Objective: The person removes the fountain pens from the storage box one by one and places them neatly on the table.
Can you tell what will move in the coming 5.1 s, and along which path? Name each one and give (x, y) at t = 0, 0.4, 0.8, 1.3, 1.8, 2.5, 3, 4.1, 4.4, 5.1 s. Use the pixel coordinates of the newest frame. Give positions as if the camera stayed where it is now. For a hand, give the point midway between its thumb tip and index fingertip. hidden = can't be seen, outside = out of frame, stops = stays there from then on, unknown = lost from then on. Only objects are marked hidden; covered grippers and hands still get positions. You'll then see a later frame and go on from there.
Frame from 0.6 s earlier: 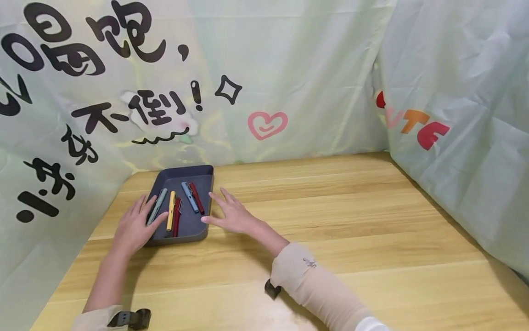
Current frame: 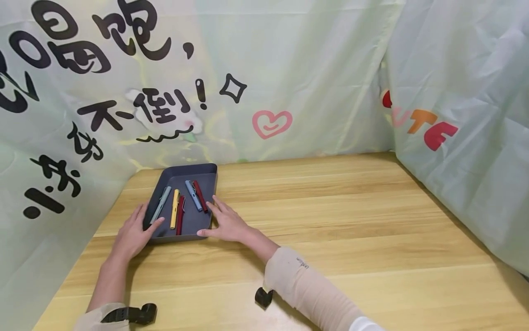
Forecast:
dark gray storage box: (181, 202) (183, 202) (190, 203) (203, 204) (215, 205) (228, 204) (240, 204) (253, 207) (257, 209) (264, 210)
left hand: (155, 210) (157, 212) (165, 214) (180, 216) (193, 216) (207, 215) unknown
right hand: (206, 217) (208, 217) (218, 218) (233, 219) unknown

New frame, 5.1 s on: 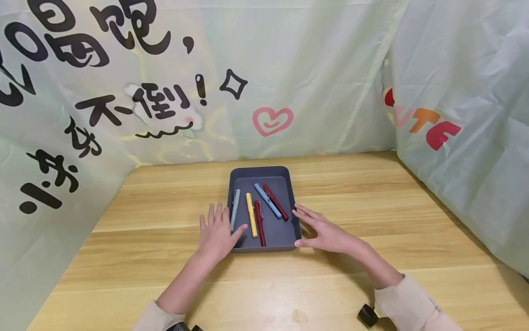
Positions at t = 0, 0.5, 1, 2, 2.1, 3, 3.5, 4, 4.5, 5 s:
dark red fountain pen: (276, 202) (276, 202) (269, 195) (267, 193) stops
left hand: (241, 217) (252, 216) unknown
right hand: (298, 227) (277, 199) (275, 198) (270, 203) (270, 203) (268, 203) stops

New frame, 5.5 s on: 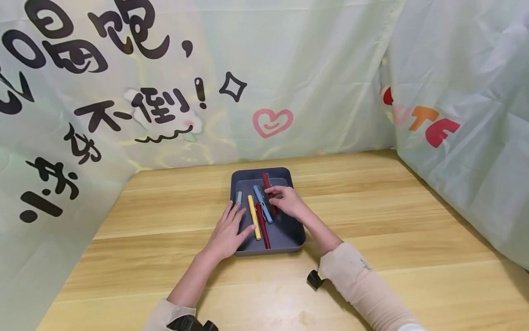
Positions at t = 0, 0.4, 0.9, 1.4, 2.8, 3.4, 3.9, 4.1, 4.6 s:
dark red fountain pen: (270, 193) (283, 189) (300, 186) (308, 195) (305, 202) stops
right hand: (272, 196) (284, 192) (303, 189) (312, 198) (309, 207) (310, 206) (312, 202) (312, 201) (300, 199)

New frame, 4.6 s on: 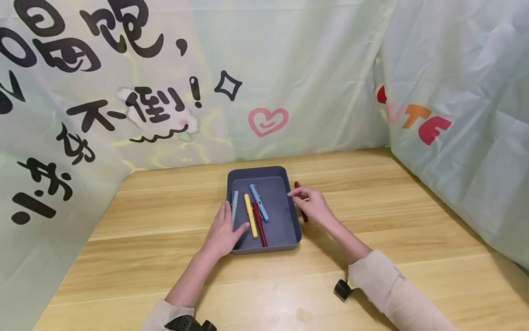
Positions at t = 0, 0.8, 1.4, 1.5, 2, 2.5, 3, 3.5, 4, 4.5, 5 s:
right hand: (296, 197) (264, 201) (263, 206) (263, 207) (263, 208) (264, 207) (261, 208) (260, 210) (260, 209) (261, 207) (264, 204)

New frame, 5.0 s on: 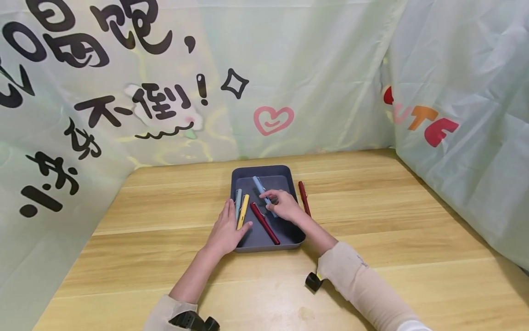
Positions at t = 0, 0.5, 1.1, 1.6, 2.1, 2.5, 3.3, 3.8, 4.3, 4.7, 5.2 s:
light blue fountain pen: (265, 197) (278, 191) (301, 189) (313, 191) (315, 197) stops
right hand: (268, 203) (280, 197) (302, 193) (316, 196) (317, 201) stops

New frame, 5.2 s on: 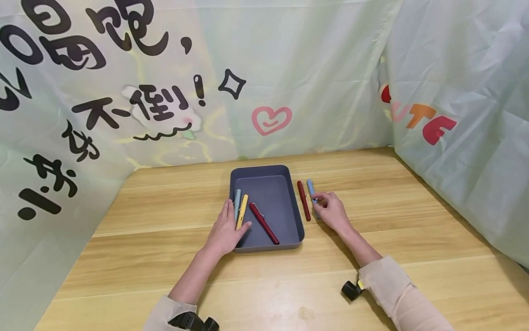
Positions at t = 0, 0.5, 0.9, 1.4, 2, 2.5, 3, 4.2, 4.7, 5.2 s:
right hand: (318, 202) (317, 199) (308, 197) (279, 211) (264, 226) (264, 229) (266, 228) (265, 225) (265, 222) (266, 219)

